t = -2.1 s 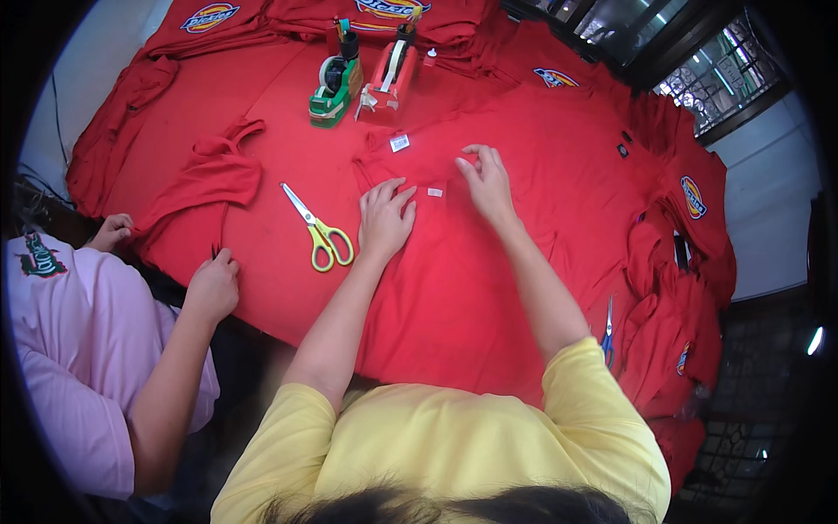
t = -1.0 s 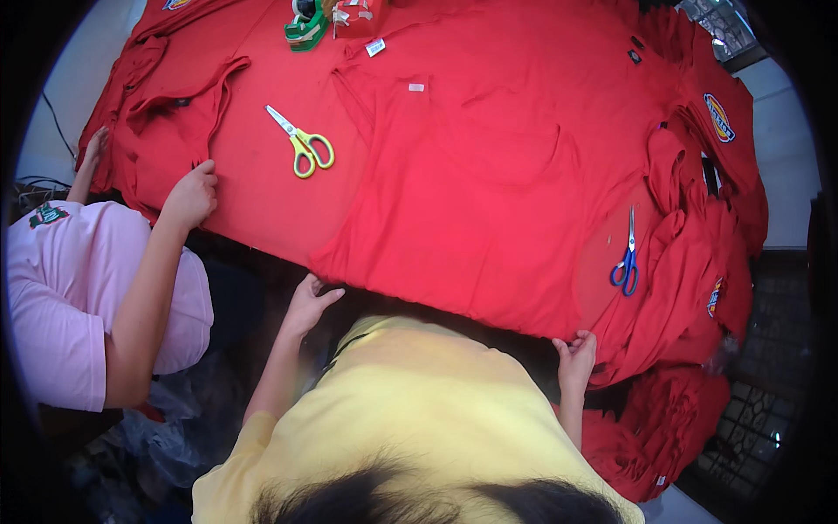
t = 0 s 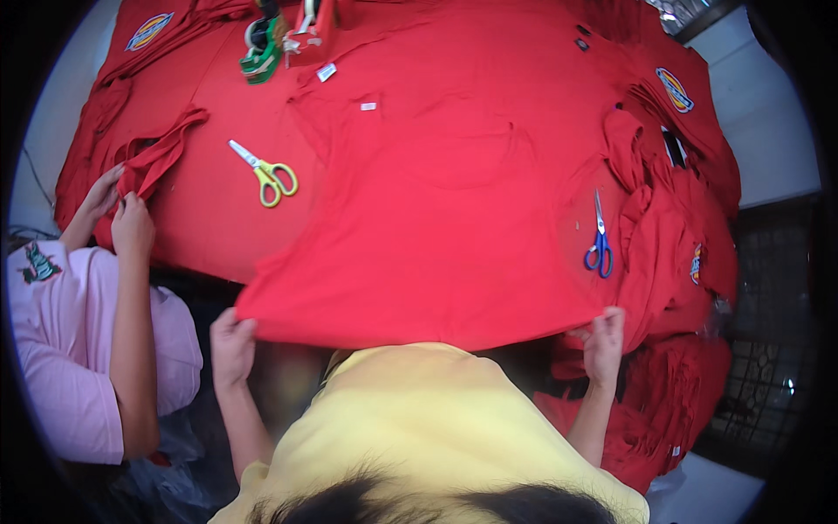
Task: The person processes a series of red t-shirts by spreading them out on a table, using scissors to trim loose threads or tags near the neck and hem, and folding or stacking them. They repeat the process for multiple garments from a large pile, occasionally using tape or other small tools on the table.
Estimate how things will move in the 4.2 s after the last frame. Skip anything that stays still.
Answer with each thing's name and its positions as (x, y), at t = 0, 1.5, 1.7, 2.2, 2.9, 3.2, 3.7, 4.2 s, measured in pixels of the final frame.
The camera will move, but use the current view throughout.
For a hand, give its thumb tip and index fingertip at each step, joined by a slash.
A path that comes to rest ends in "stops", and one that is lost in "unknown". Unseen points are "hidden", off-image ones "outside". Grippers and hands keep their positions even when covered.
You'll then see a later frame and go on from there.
red t-shirt: (426, 242) (447, 169) (449, 175) (434, 193) (433, 172) (458, 130) (499, 172) (433, 45)
left hand: (249, 325)/(251, 309) (280, 213)/(272, 206) (270, 206)/(270, 206) (279, 254)/(274, 251) (367, 276)/(423, 262) (487, 255)/(459, 198) (261, 216)/(256, 186) (127, 14)/outside
right hand: (596, 319)/(601, 311) (594, 245)/(593, 239) (604, 236)/(604, 240) (573, 274)/(581, 274) (532, 176)/(532, 166) (523, 98)/(516, 98) (684, 238)/(711, 198) (723, 101)/(725, 83)

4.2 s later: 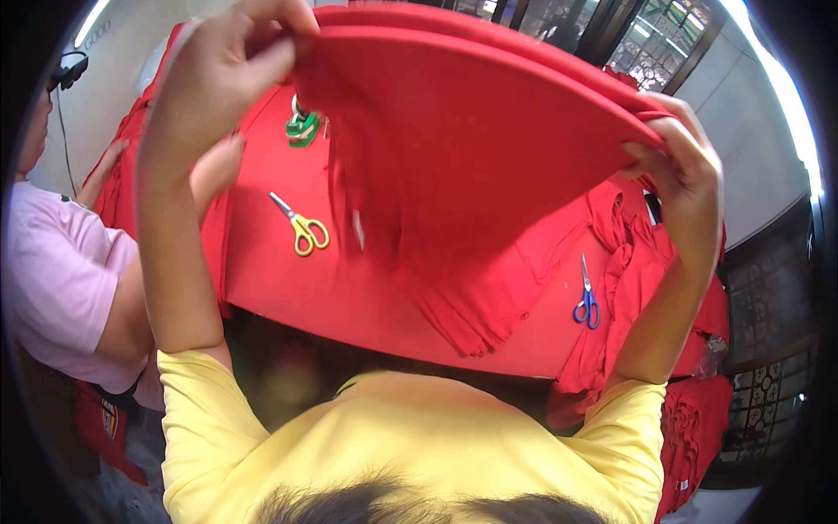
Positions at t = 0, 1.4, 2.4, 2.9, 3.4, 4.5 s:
red t-shirt: (458, 138) (405, 251) (409, 254) (335, 135) (329, 253) (329, 253)
red t-shirt: (504, 275) (504, 275) (504, 275) (504, 275) (504, 275) (510, 232)
yellow-handled scissors: (299, 223) (305, 156) (347, 74) stops
left hand: (281, 60)/(302, 45) (314, 195)/(309, 166) (359, 266)/(371, 248) (262, 201)/(268, 181) (313, 250)/(310, 237) (424, 238)/(427, 247)
right hand: (637, 144)/(633, 132) (466, 260)/(481, 244) (477, 269)/(468, 246) (403, 207)/(392, 179) (368, 324)/(359, 304) (582, 312)/(592, 298)

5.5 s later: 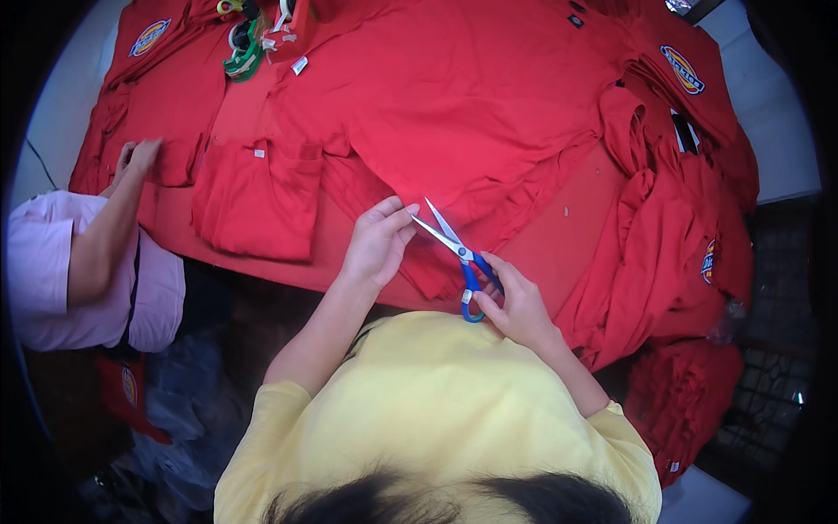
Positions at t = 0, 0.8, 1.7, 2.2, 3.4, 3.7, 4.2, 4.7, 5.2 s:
red t-shirt: (452, 98) (491, 88) (502, 81) (506, 74) (477, 54) (451, 52) (419, 44) (400, 45) (443, 121)
blue-handled scissors: (465, 258) (472, 255) (470, 249) (471, 244) (449, 224) (434, 217) (414, 199) (433, 157) (482, 261)
left hand: (412, 206)/(416, 190) (420, 219)/(421, 196) (427, 226)/(416, 191) (417, 214)/(415, 187) (411, 210)/(401, 175) (396, 204)/(390, 170) (386, 194)/(381, 162) (386, 195)/(384, 176) (360, 175)/(369, 171)
right hand: (479, 295)/(485, 256) (479, 287)/(477, 251) (474, 285)/(478, 244) (477, 275)/(475, 237) (460, 259)/(455, 226) (449, 252)/(445, 216) (436, 238)/(432, 205) (434, 208)/(447, 168) (485, 298)/(492, 261)

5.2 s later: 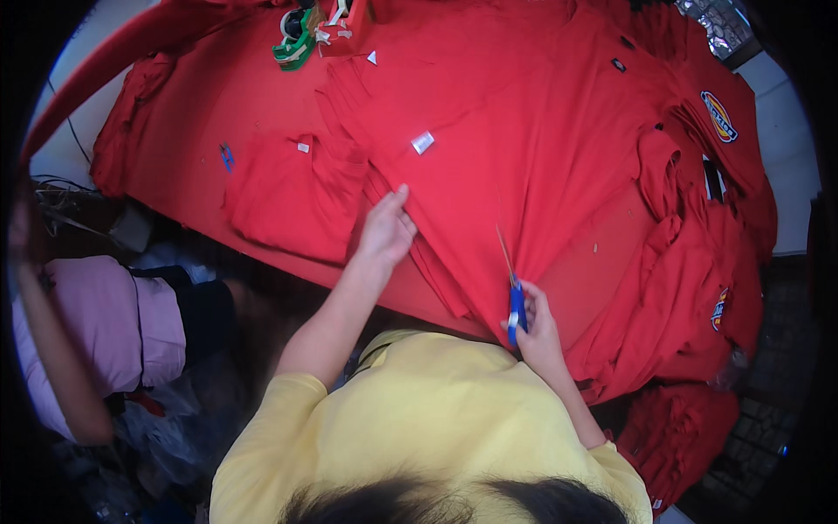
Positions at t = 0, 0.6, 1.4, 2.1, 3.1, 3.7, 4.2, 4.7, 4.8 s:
red t-shirt: (517, 164) (537, 171) (526, 165) (531, 167) (533, 155) (468, 168) (479, 152) (523, 192) (521, 182)
blue-handled scissors: (515, 288) (490, 243) (474, 209) (453, 221) (456, 202) (603, 289) (607, 300) stops
left hand: (402, 186)/(412, 182) (395, 169)/(398, 160) (398, 167)/(403, 154) (417, 183)/(415, 156) (415, 184)/(412, 149) (283, 58)/(272, 50) (304, 24)/(314, 15) (278, 143)/(291, 121) (307, 111)/(309, 117)
right hand: (508, 322)/(520, 287) (492, 276)/(505, 233) (477, 241)/(481, 206) (462, 247)/(466, 208) (477, 219)/(463, 200) (598, 304)/(612, 290) (466, 293)/(474, 274) (605, 359)/(608, 348) (620, 306)/(616, 303)

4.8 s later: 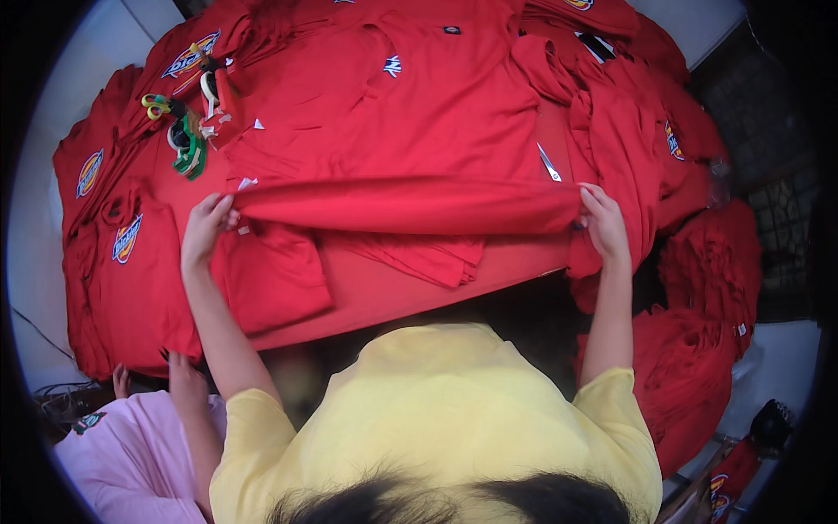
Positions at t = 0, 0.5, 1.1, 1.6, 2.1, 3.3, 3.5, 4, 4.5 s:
red t-shirt: (432, 144) (423, 134) (426, 133) (421, 153) (406, 166) (431, 226) (440, 212) (378, 205) (380, 195)
left hand: (229, 197)/(233, 202) (237, 188)/(247, 204) (231, 191)/(241, 202) (217, 247)/(220, 245) (246, 235)/(244, 237) (352, 338)/(349, 332) (373, 259)/(363, 239) (277, 232)/(275, 231) (276, 233)/(269, 227)
right hand: (584, 191)/(579, 192) (565, 169)/(563, 180) (569, 169)/(562, 174) (565, 207)/(559, 210) (472, 164)/(464, 160) (499, 230)/(491, 224) (360, 119)/(352, 114) (352, 64)/(365, 69) (358, 47)/(363, 60)

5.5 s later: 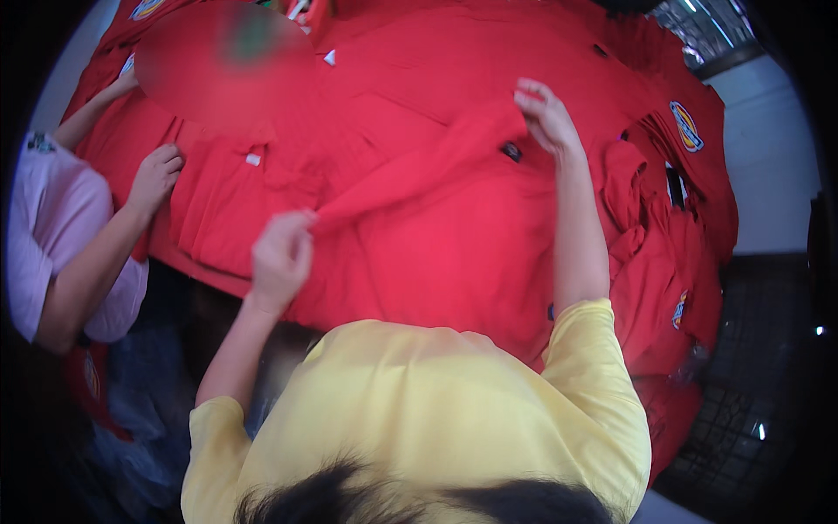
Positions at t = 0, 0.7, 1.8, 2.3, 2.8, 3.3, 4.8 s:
red t-shirt: (439, 249) (465, 221) (416, 252) (425, 274) (490, 260) (505, 246) (491, 169)
left hand: (304, 229)/(307, 211) (452, 64)/(444, 59) (319, 187)/(324, 189) (321, 162)/(328, 162) (559, 148)/(565, 142) (551, 135)/(557, 133) (414, 223)/(423, 187)
right hand: (525, 102)/(526, 90) (590, 152)/(588, 157) (490, 332)/(494, 325) (524, 313)/(529, 306) (552, 308)/(561, 306) (513, 340)/(520, 332) (518, 270)/(527, 256)

